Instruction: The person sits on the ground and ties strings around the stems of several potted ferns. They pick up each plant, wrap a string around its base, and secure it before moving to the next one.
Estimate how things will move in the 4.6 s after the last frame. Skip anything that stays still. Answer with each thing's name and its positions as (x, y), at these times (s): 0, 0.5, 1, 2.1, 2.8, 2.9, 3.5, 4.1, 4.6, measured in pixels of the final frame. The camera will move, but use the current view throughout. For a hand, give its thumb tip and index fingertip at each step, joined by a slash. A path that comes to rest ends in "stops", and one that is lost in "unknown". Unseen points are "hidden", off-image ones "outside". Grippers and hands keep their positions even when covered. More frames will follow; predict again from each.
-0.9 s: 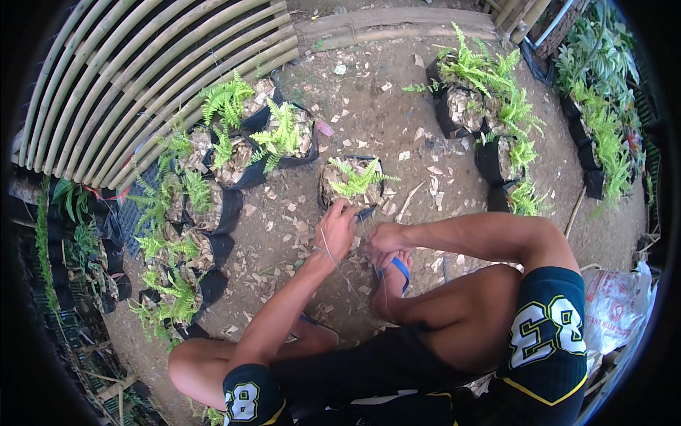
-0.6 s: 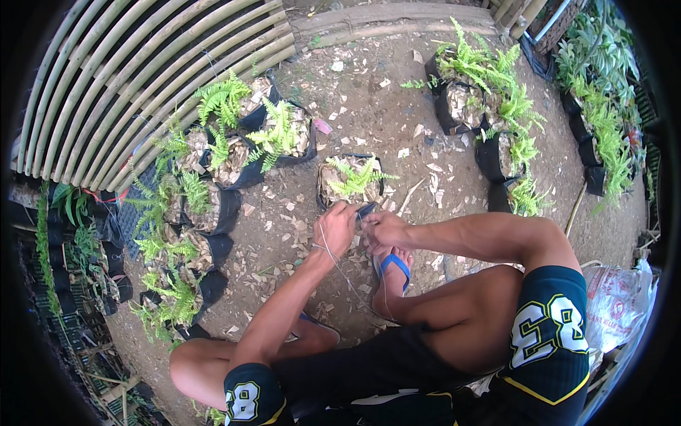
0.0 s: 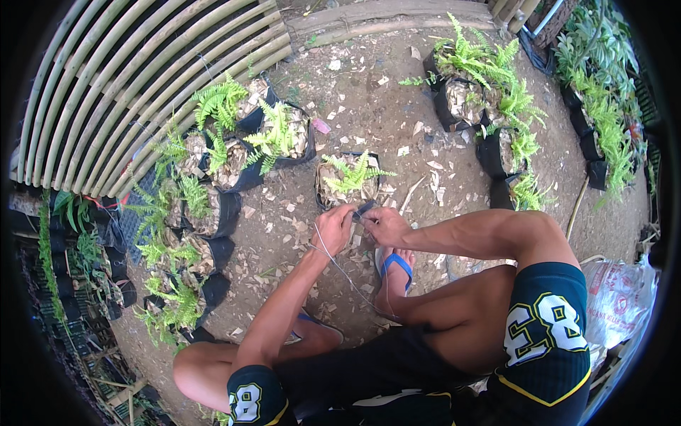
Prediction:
thin gray wire: (334, 261) (333, 262) (332, 256) (326, 196) (364, 189) (352, 193) (333, 165) (341, 143) (306, 180)
left hand: (350, 213)/(353, 206) (353, 215)/(350, 208) (355, 213)/(353, 211) (353, 221)/(352, 213) (351, 218)/(350, 216) (351, 218)/(351, 216) (353, 219)/(355, 213) (348, 202)/(341, 194) (374, 202)/(361, 178)
right hand: (364, 221)/(367, 229) (359, 216)/(362, 225) (362, 222)/(365, 231) (355, 206)/(354, 205) (358, 209)/(356, 207) (359, 208)/(354, 207) (353, 170)/(334, 174) (352, 146)/(346, 135) (365, 187)/(360, 170)

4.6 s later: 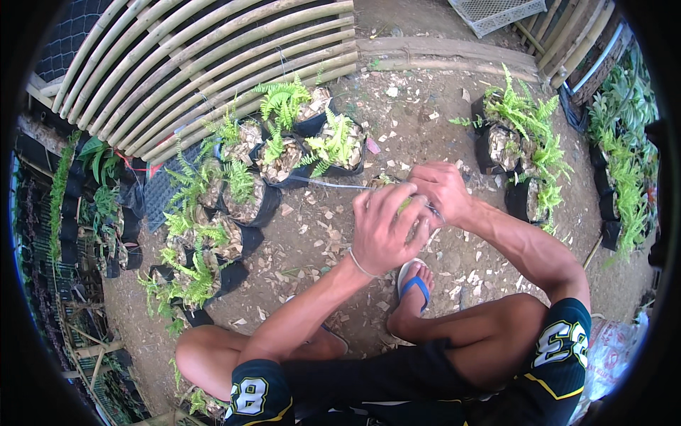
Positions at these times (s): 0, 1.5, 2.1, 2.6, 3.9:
thin gray wire: (367, 189) (373, 175) (378, 172) (383, 157) (385, 142)
left hand: (424, 219)/(420, 195) (357, 180)/(362, 173) (366, 183)/(372, 171) (364, 192)/(366, 187) (383, 183)/(382, 177)
right hand: (415, 206)/(414, 190) (405, 177)/(398, 172) (392, 172)/(390, 168) (396, 167)/(393, 163) (388, 173)/(391, 172)

